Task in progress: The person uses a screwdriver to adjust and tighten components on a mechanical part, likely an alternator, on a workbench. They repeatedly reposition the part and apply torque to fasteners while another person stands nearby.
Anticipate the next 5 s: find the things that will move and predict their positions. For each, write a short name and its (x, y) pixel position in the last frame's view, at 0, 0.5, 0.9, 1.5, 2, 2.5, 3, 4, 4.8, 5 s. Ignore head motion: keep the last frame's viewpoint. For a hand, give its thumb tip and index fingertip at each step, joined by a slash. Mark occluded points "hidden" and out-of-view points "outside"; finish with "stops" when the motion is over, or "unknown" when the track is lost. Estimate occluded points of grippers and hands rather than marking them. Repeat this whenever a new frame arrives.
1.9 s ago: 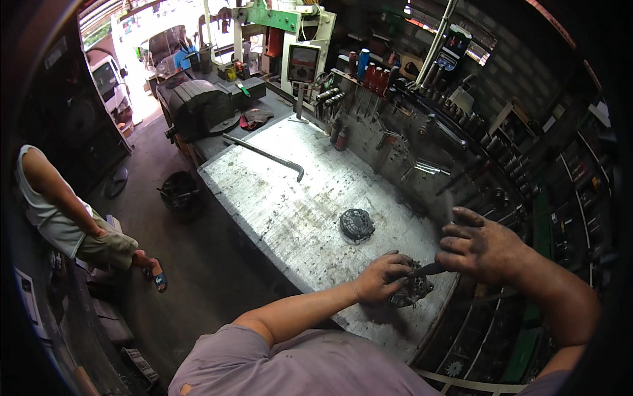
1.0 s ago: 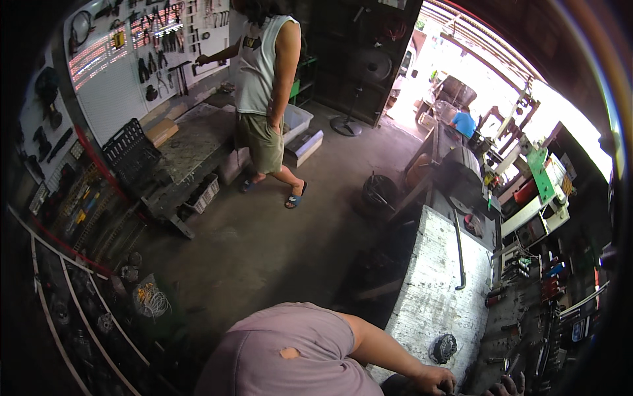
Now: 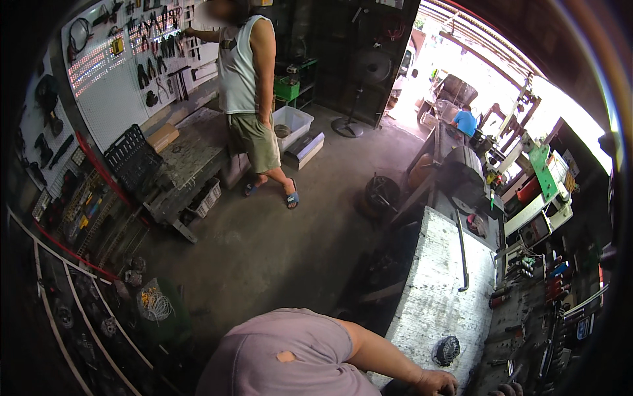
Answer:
open alternator body: (423, 394) (421, 395) outside outside outside outside outside outside stops

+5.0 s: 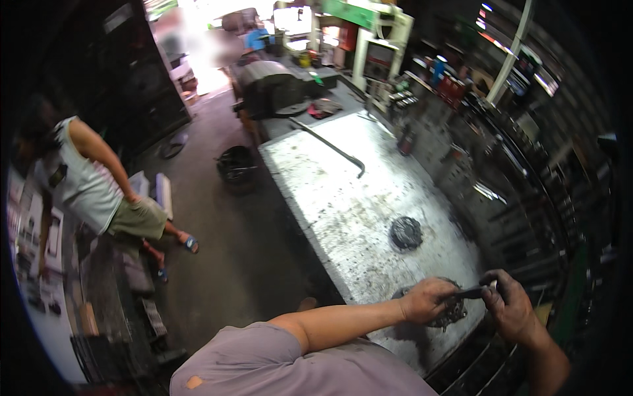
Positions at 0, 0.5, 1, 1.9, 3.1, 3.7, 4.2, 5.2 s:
ratchet driver with screwdriver bit: (485, 291) (486, 300) (492, 283) (483, 284) (482, 297) (472, 317) (478, 316) (483, 302)
open alternator body: (441, 307) (437, 305) (439, 312) (437, 310) (441, 306) (440, 305) (437, 304) (424, 305)
left hand: (450, 302)/(456, 294) (452, 305)/(456, 298) (458, 294)/(460, 289) (459, 290)/(460, 286) (417, 311)/(422, 297) (417, 311)/(429, 298) (420, 310)/(432, 299) (444, 300)/(452, 289)
right hand: (483, 293)/(485, 283) (495, 306)/(487, 294) (495, 287)/(497, 280) (476, 274)/(498, 280) (469, 315)/(481, 295) (459, 332)/(472, 313) (471, 321)/(470, 311) (488, 299)/(480, 287)

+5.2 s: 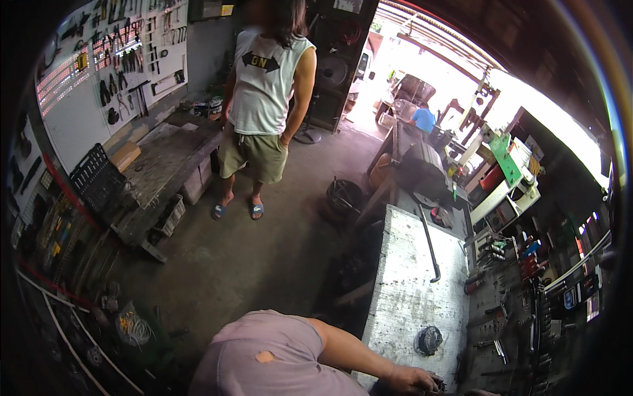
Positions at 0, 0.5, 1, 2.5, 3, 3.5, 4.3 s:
left hand: outside/(434, 394) outside (275, 279)/(278, 280) outside outside/(424, 395) outside outside/(425, 395)

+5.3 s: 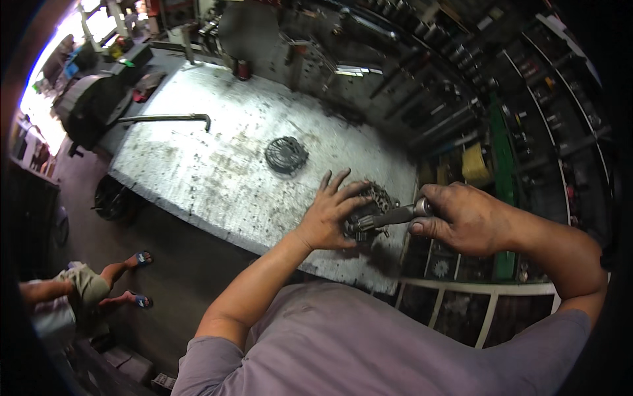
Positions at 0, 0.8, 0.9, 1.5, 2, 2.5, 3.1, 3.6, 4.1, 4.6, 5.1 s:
ratchet driver with screwdriver bit: (411, 211) (408, 221) (412, 211) (417, 217) (415, 219) (409, 224) (405, 230) (404, 235) (410, 211) (397, 237) (420, 220)
right hand: (419, 231)/(428, 212) (410, 236)/(416, 214) (408, 233)/(426, 214) (419, 238)/(439, 227) (416, 238)/(436, 227) (406, 231)/(423, 211) (418, 239)/(413, 226) (409, 255)/(415, 235) (396, 212)/(421, 217) (417, 253)/(401, 247) (404, 236)/(413, 215)

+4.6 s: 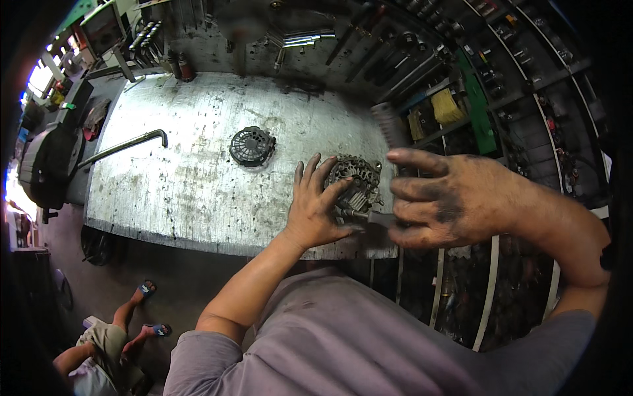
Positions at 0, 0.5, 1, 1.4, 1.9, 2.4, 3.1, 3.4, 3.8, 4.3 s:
ratchet driver with screwdriver bit: (393, 217) (413, 192) (409, 209) (403, 206) (412, 198) (420, 206) (428, 181) (422, 163) (416, 161) hidden
open alternator body: (352, 188) (354, 186) (354, 186) (353, 186) (351, 187) (353, 186) (354, 186) (356, 183) (355, 174) (351, 176)
left hand: (359, 223)/(352, 175) (359, 215)/(356, 169) (357, 217)/(353, 171) (354, 213)/(353, 169) (362, 216)/(354, 170) (366, 216)/(354, 173) (345, 205)/(354, 192) (360, 188)/(363, 172) (363, 187)/(366, 166) (376, 161)/(376, 149)
right hand: (417, 229)/(400, 228) (400, 213)/(403, 187) (431, 212)/(400, 192) (422, 216)/(381, 230) (411, 214)/(418, 197) (413, 216)/(422, 217) (423, 200)/(428, 176) (422, 178)/(416, 152) (422, 161)/(409, 151) (415, 116)/(399, 123)

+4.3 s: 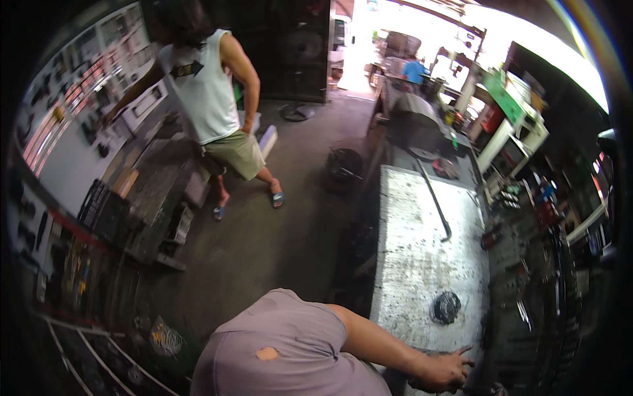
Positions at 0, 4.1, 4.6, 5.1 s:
open alternator body: (435, 378) (438, 356) stops
left hand: (449, 392)/(458, 388) (247, 359)/(238, 355) (241, 370)/(232, 365) (297, 338)/(294, 319)

